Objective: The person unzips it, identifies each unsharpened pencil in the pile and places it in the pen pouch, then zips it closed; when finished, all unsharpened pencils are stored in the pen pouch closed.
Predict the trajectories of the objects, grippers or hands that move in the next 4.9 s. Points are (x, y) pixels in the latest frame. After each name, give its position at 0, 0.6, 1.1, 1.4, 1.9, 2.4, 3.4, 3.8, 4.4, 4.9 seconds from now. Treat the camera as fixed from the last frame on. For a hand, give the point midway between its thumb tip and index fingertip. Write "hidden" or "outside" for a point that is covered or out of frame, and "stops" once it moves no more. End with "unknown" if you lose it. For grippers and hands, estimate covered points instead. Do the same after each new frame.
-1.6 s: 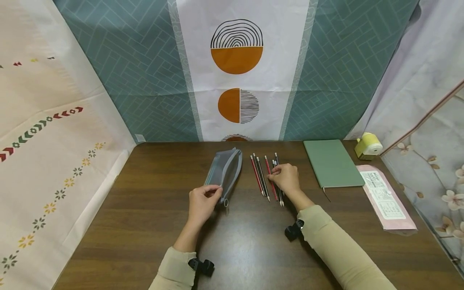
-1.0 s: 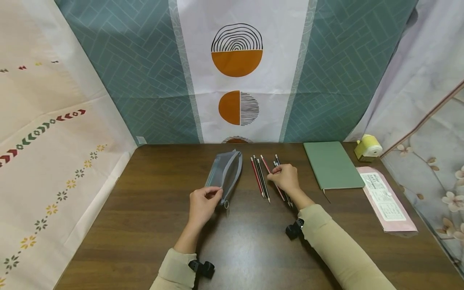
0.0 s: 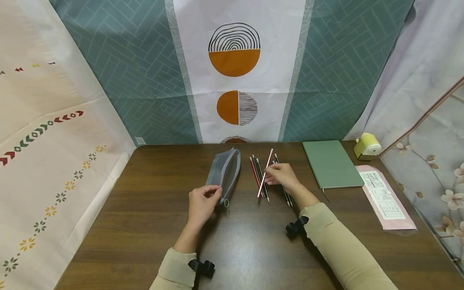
red unsharpened pencil: (265, 172) (254, 173) (244, 174) (238, 176) (234, 175) (234, 175) hidden hidden hidden hidden
right hand: (263, 171) (251, 172) (241, 174) (236, 175) (232, 174) (231, 174) (242, 164) (254, 164) (255, 171) (258, 174)

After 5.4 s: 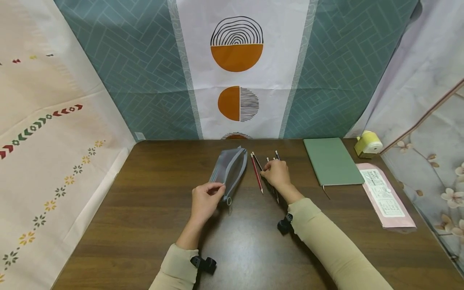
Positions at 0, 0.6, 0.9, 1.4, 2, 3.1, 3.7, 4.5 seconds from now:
black unsharpened pencil: (263, 173) (264, 170) (264, 167) (259, 168) (248, 169) (235, 169) hidden hidden
right hand: (260, 172) (261, 170) (261, 167) (256, 166) (246, 168) (233, 169) (232, 169) (241, 171)

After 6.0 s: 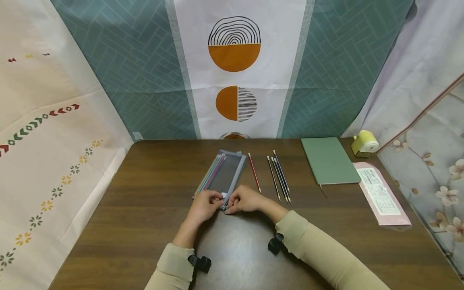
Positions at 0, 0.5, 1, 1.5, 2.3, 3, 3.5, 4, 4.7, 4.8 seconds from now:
right hand: (227, 212) (227, 210) (225, 202) (225, 204) (225, 213) (225, 208) (225, 208) (226, 207) (228, 194) (228, 194)

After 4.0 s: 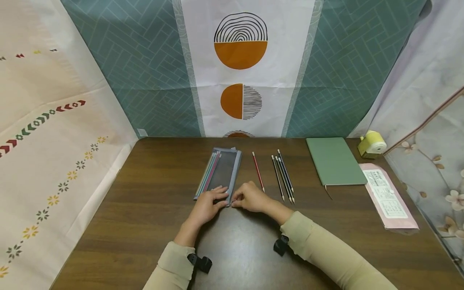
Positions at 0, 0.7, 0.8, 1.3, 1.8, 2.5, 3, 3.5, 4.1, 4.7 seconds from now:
gray mesh zipper pen pouch: (219, 174) (219, 174) (216, 175) (218, 176) (219, 177) (220, 180) (222, 181) (222, 184) (222, 185) (215, 181)
left hand: (226, 199) (226, 200) (226, 202) (231, 196) (231, 198) (230, 200) (229, 204) (226, 208) (221, 205) (205, 195)
right hand: (230, 206) (231, 193) (231, 193) (233, 196) (233, 195) (236, 184) (242, 173) (249, 165) (245, 166) (242, 180)

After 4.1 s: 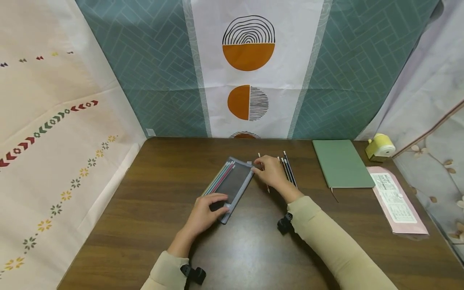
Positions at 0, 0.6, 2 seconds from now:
gray mesh zipper pen pouch: (228, 185) (221, 181) (228, 175)
left hand: (226, 204) (211, 194) (199, 175)
right hand: (251, 167) (248, 181) (251, 180)

